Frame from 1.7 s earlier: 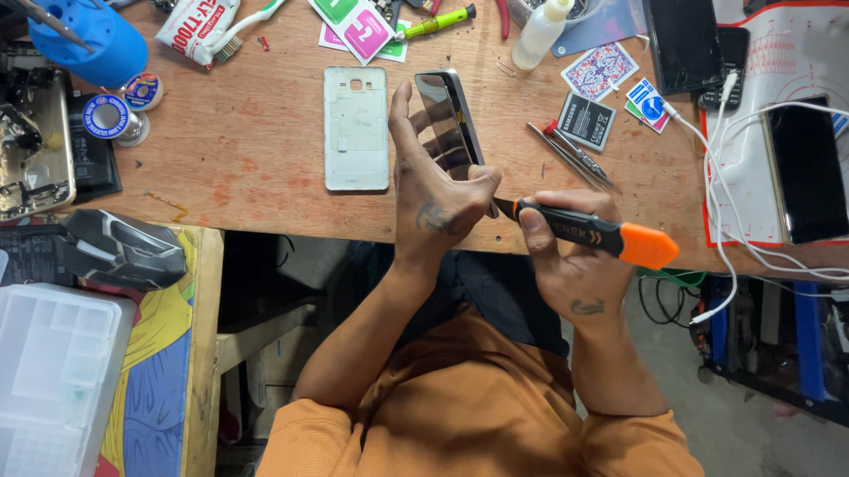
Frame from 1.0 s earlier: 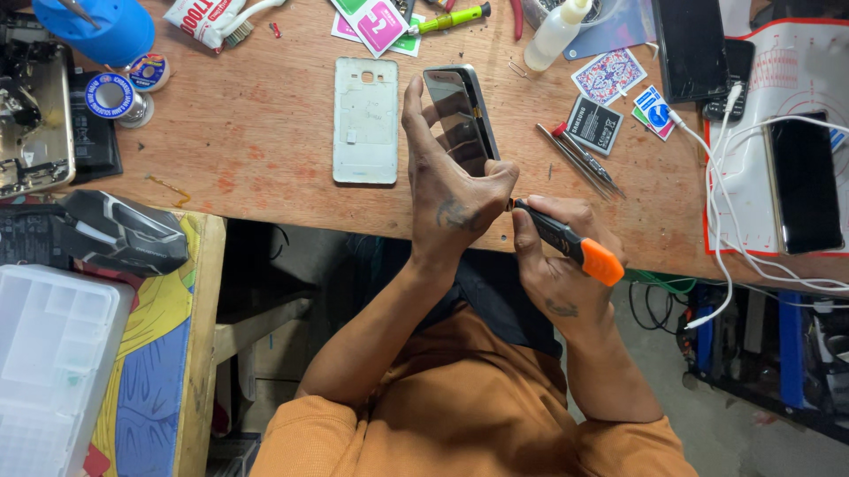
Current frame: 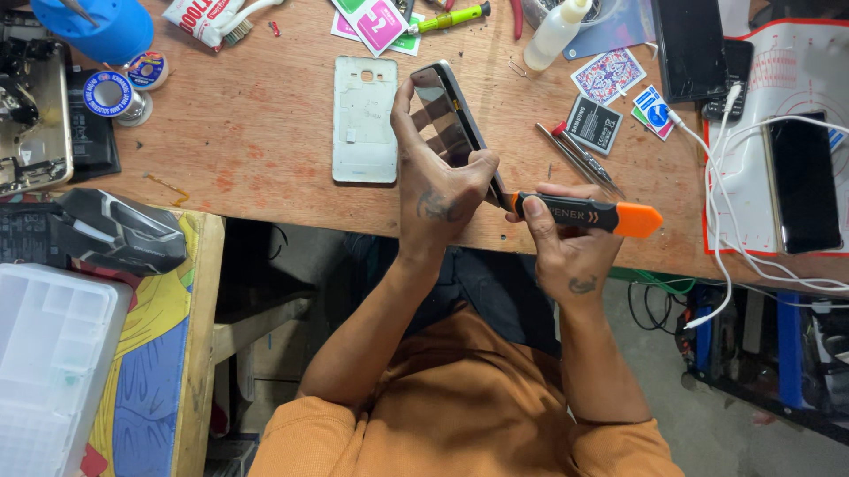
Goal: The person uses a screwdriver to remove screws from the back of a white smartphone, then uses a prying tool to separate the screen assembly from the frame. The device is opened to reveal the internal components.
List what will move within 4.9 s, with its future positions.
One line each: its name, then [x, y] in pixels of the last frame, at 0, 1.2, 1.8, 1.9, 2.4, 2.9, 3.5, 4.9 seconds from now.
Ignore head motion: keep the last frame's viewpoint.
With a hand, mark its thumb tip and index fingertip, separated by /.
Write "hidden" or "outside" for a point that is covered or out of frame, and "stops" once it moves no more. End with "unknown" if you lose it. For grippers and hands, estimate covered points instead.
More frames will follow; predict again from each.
black and orange opener pry tool: [584, 213] [616, 161] [527, 135] [531, 135] stops
phone screen assembly with orange flex circuit: [451, 130] [455, 139] [453, 147] [456, 148] [447, 163] [430, 164] [427, 163] [427, 153]
silver smartphone frame: [471, 130] [484, 127] [483, 138] [484, 137] [473, 140] [475, 140] [488, 141] [493, 145]
left hand: [484, 151]/[411, 77] [480, 155]/[413, 87] [472, 166]/[419, 100] [474, 166]/[422, 98] [451, 175]/[423, 100] [416, 179]/[415, 116] [408, 177]/[431, 135] [426, 154]/[442, 137]
right hand: [530, 201]/[542, 190] [569, 154]/[579, 153] [520, 149]/[532, 123] [533, 137]/[548, 108] [510, 182]/[517, 158] [504, 189]/[513, 165] [516, 187]/[521, 158] [525, 180]/[526, 156]

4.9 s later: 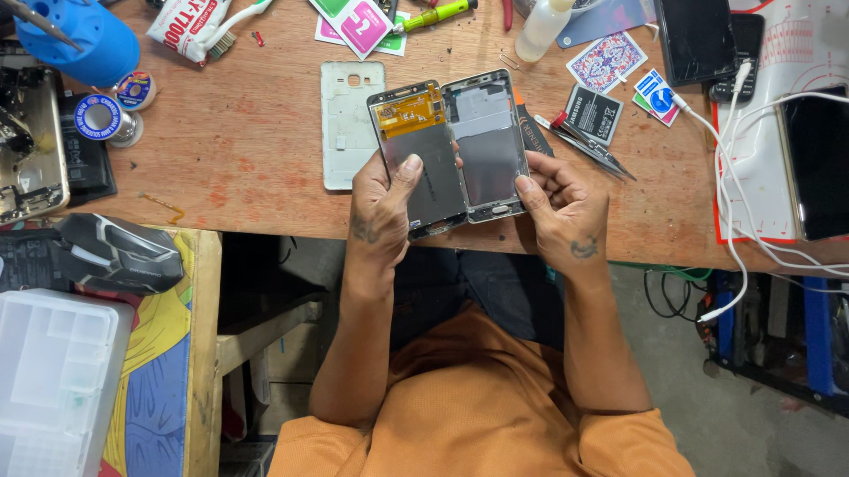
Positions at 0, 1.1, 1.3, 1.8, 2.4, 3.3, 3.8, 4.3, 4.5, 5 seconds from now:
phone screen assembly with orange flex circuit: [418, 159] [406, 166] [409, 174] [372, 157] [391, 177] [396, 162] [385, 167] stops
silver smartphone frame: [487, 146] [476, 142] [473, 139] [473, 137] [474, 140] [474, 137] stops
white phone back cover: [353, 126] [353, 126] [353, 126] [353, 126] [342, 117] [329, 100] stops
left hand: [416, 160]/[433, 141] [383, 163]/[407, 142] [388, 168]/[405, 147] [359, 146]/[352, 117] [375, 170]/[357, 139] [377, 156]/[369, 123] [372, 154]/[357, 117] [385, 172]/[350, 125] [392, 168]/[348, 121] [457, 209]/[442, 151]
right hand: [521, 180]/[522, 155] [510, 173]/[517, 143] [506, 168]/[513, 138] [471, 195]/[510, 136] [471, 202]/[508, 135] [486, 196]/[518, 150] [465, 206]/[495, 150] [528, 176]/[549, 144] [535, 169]/[553, 146] [506, 177]/[511, 155]

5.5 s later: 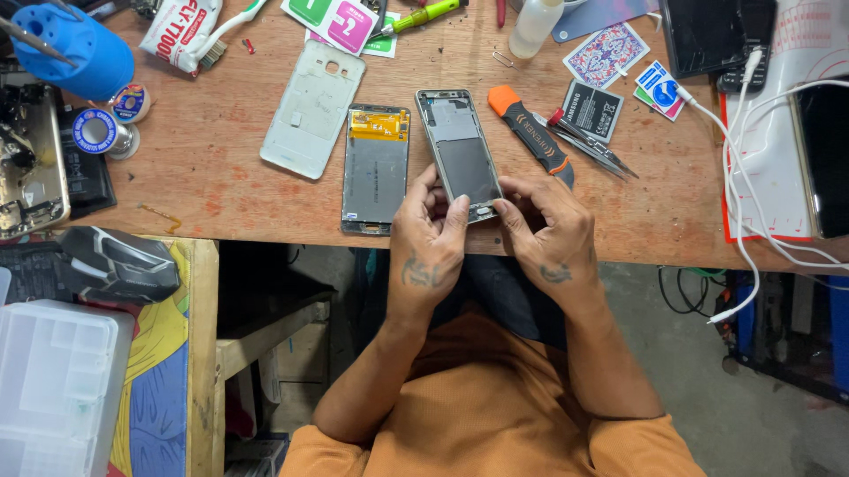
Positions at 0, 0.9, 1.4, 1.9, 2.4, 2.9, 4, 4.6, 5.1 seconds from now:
black and orange opener pry tool: [532, 134] [561, 125] [600, 191] [591, 181] [594, 168] [591, 163] [591, 166] [594, 154] [585, 153]
silver smartphone frame: [460, 155] [458, 149] [447, 154] [444, 154] [442, 154] [445, 156] [443, 155] stops
right hand: [497, 203]/[503, 178] [553, 157]/[571, 150] [536, 191]/[564, 175] [529, 178]/[551, 169] [536, 171]/[558, 162] [546, 173]/[558, 157] [527, 167]/[554, 156] [541, 164]/[554, 147] [550, 163]/[555, 147]

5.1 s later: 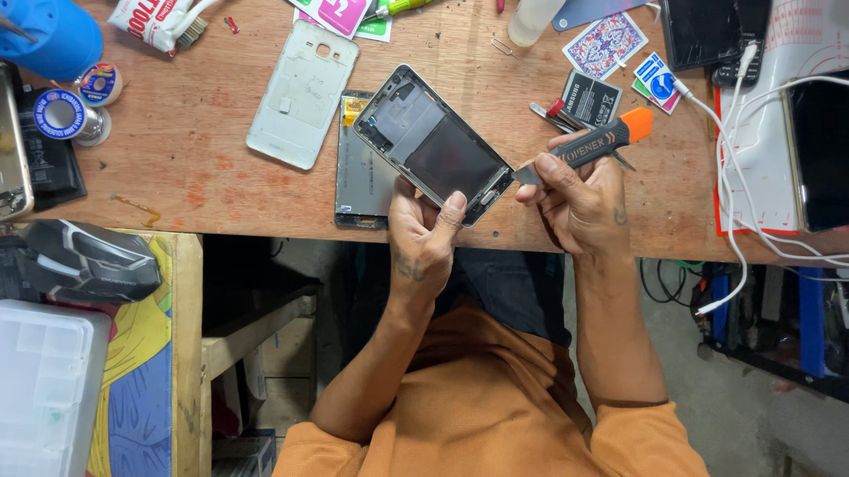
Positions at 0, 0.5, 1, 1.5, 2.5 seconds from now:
black and orange opener pry tool: [585, 148] [599, 154] [563, 205] [528, 200] [527, 269]
silver smartphone frame: [434, 144] [440, 141] [446, 130] [447, 134] [425, 147]
left hand: [461, 196]/[444, 164] [464, 187]/[447, 158] [469, 183]/[449, 153] [464, 180]/[455, 166] [456, 175]/[468, 176]
right hand: [548, 158]/[554, 142] [554, 159]/[561, 140] [501, 223]/[502, 205] [487, 220]/[485, 199] [489, 228]/[502, 220]

